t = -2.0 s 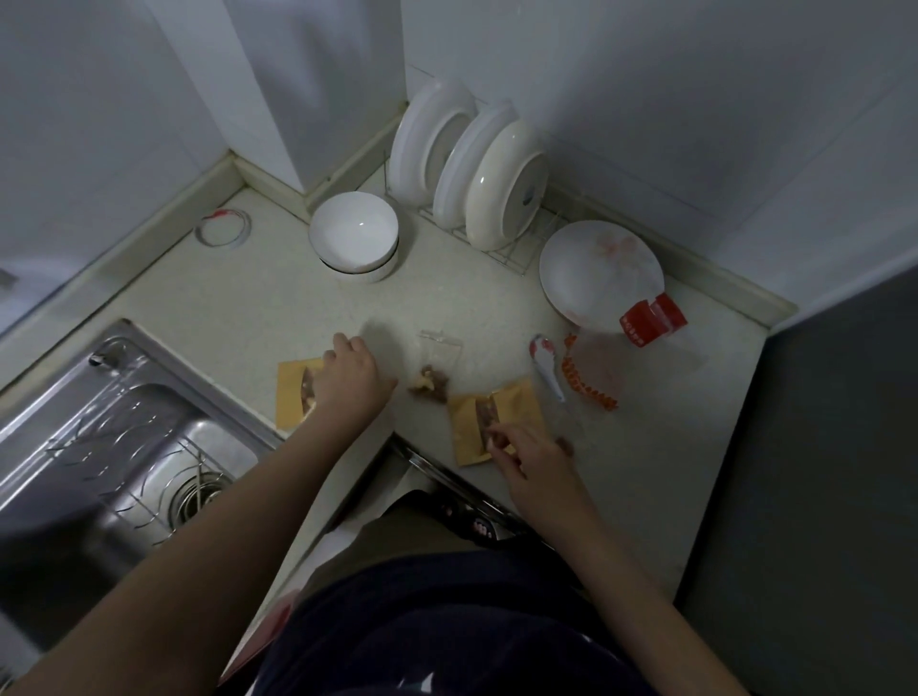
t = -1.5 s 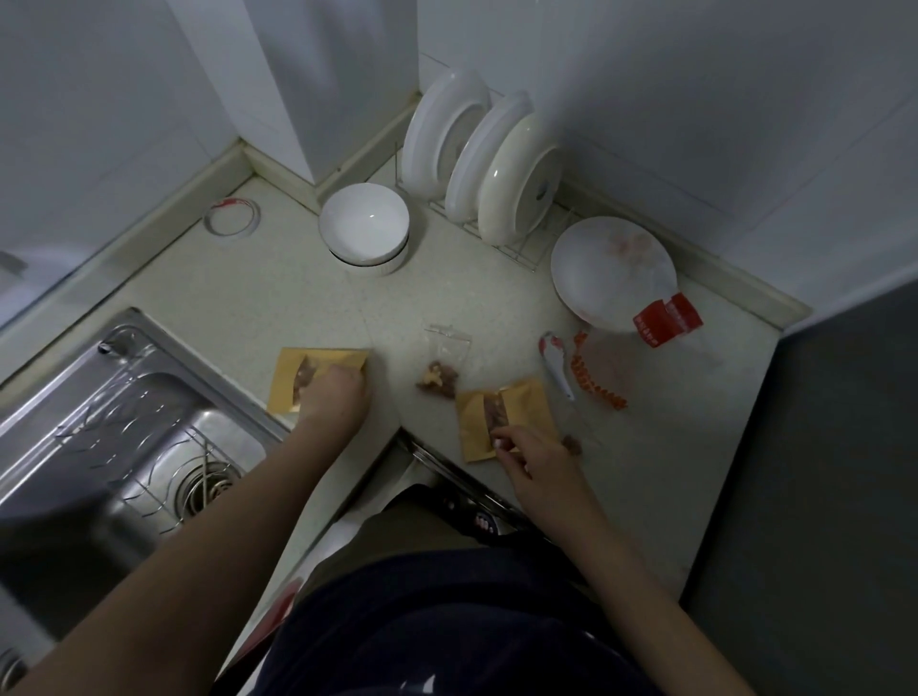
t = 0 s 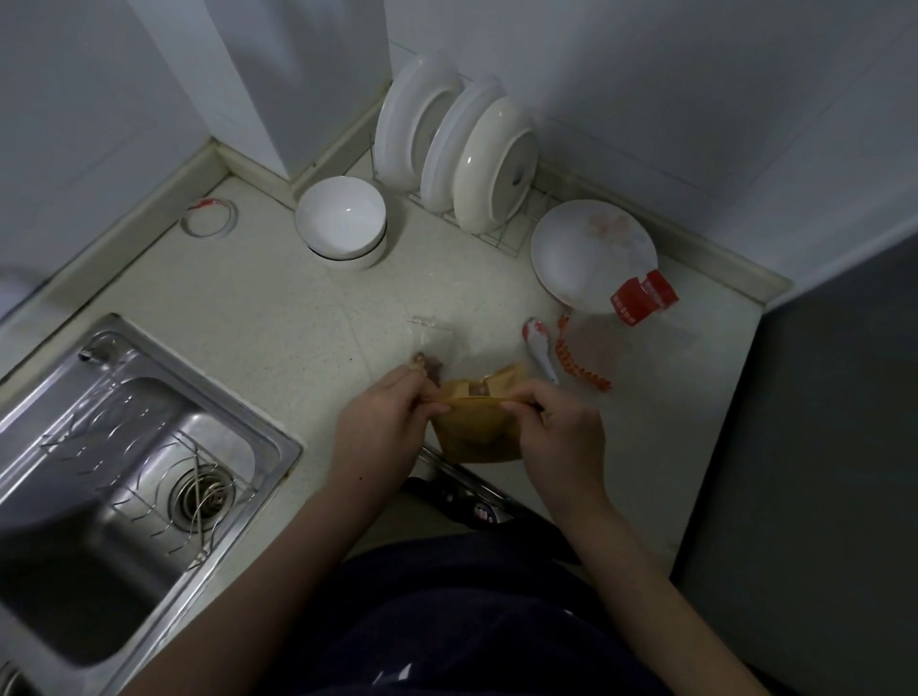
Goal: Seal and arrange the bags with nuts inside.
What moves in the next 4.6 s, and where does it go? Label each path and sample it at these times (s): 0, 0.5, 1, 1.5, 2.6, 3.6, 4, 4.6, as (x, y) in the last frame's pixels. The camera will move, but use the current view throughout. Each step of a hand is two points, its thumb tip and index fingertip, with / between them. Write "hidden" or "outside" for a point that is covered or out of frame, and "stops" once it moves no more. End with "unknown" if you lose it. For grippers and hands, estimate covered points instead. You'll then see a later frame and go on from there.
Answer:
kraft paper nut pouch: (476, 428) (476, 436) (472, 439) (461, 423) (427, 354) (368, 420) (347, 478) outside
kraft paper nut pouch: (488, 383) (488, 383) (488, 383) (488, 383) (531, 405) (514, 421) (522, 480) outside
left hand: (440, 402)/(436, 406) (462, 418)/(456, 423) (479, 430)/(455, 434) (477, 446)/(466, 415) (447, 357)/(430, 359) (388, 416)/(379, 407) (371, 472)/(354, 452) outside
right hand: (505, 399)/(502, 404) (495, 416)/(498, 422) (485, 421)/(486, 434) (494, 416)/(484, 420) (565, 415)/(568, 415) (516, 425)/(535, 429) (515, 459)/(548, 460) outside/(541, 657)

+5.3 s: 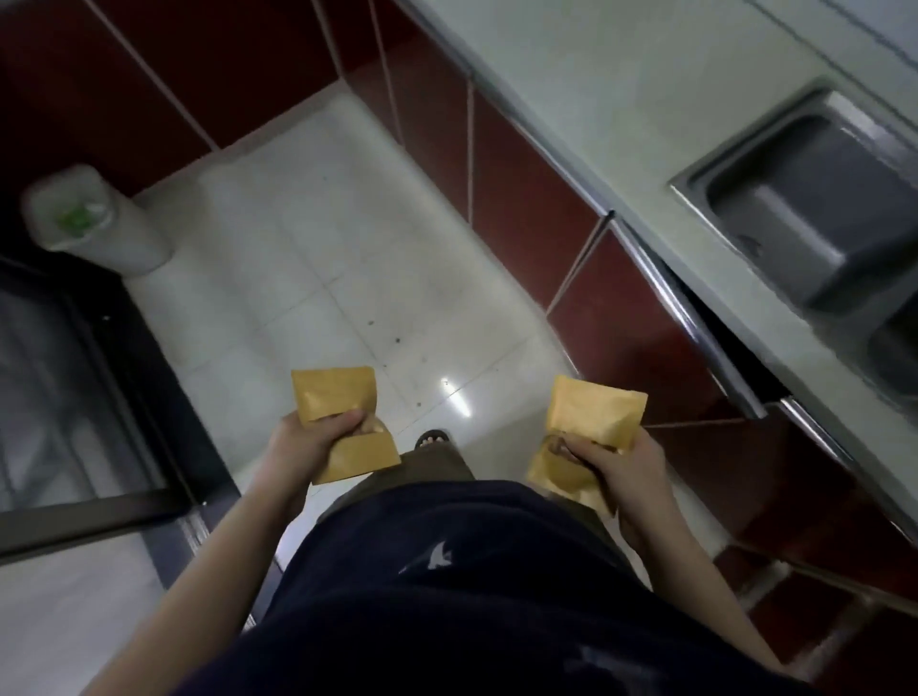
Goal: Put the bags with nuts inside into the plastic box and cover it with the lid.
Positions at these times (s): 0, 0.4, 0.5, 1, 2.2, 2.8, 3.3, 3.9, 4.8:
kraft paper nut pouch: (343, 422) (218, 379) (210, 360) (117, 279) outside outside outside outside outside
kraft paper nut pouch: (587, 442) (471, 314) (467, 287) (326, 141) outside outside outside outside outside
left hand: (363, 414)/(356, 411) (227, 360)/(226, 367) (216, 342)/(217, 349) (120, 258)/(121, 277) outside outside outside outside outside
right hand: (563, 444)/(580, 423) (446, 319)/(459, 309) (443, 292)/(459, 283) (306, 146)/(319, 144) outside outside outside outside outside

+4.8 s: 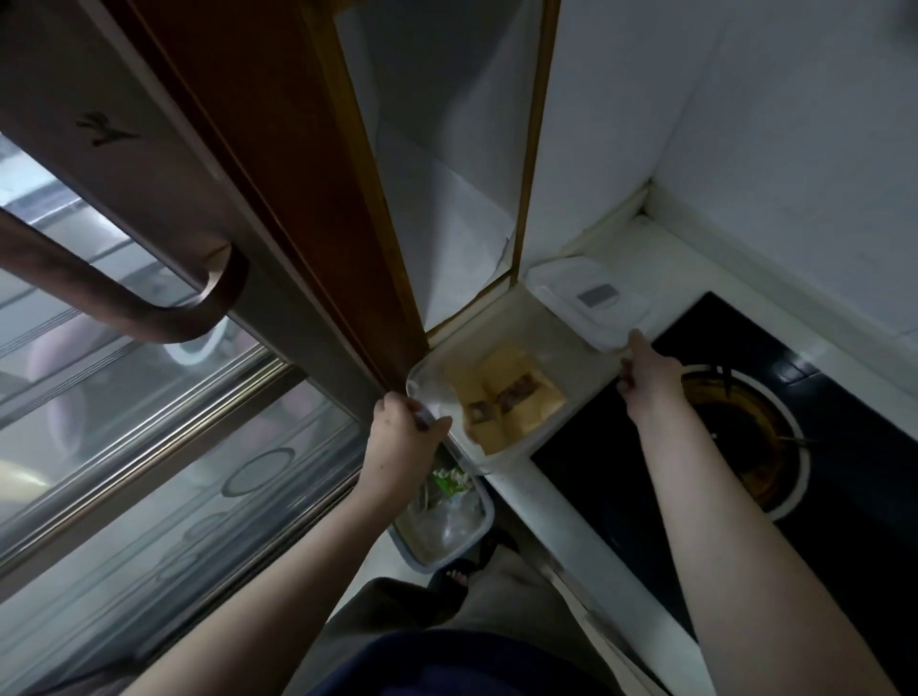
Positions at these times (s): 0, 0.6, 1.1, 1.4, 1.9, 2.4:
white plastic box lid: (592, 300) (521, 365) (509, 375) stops
left hand: (444, 414)/(420, 403) (419, 388)/(422, 410) (441, 404)/(424, 409) (444, 401)/(420, 406) (446, 402)/(431, 422) (440, 406)/(435, 420)
right hand: (629, 326)/(629, 347) (542, 427)/(541, 421) (564, 388)/(588, 389) (570, 335)/(583, 318) (566, 330)/(587, 320) (574, 324)/(586, 315)

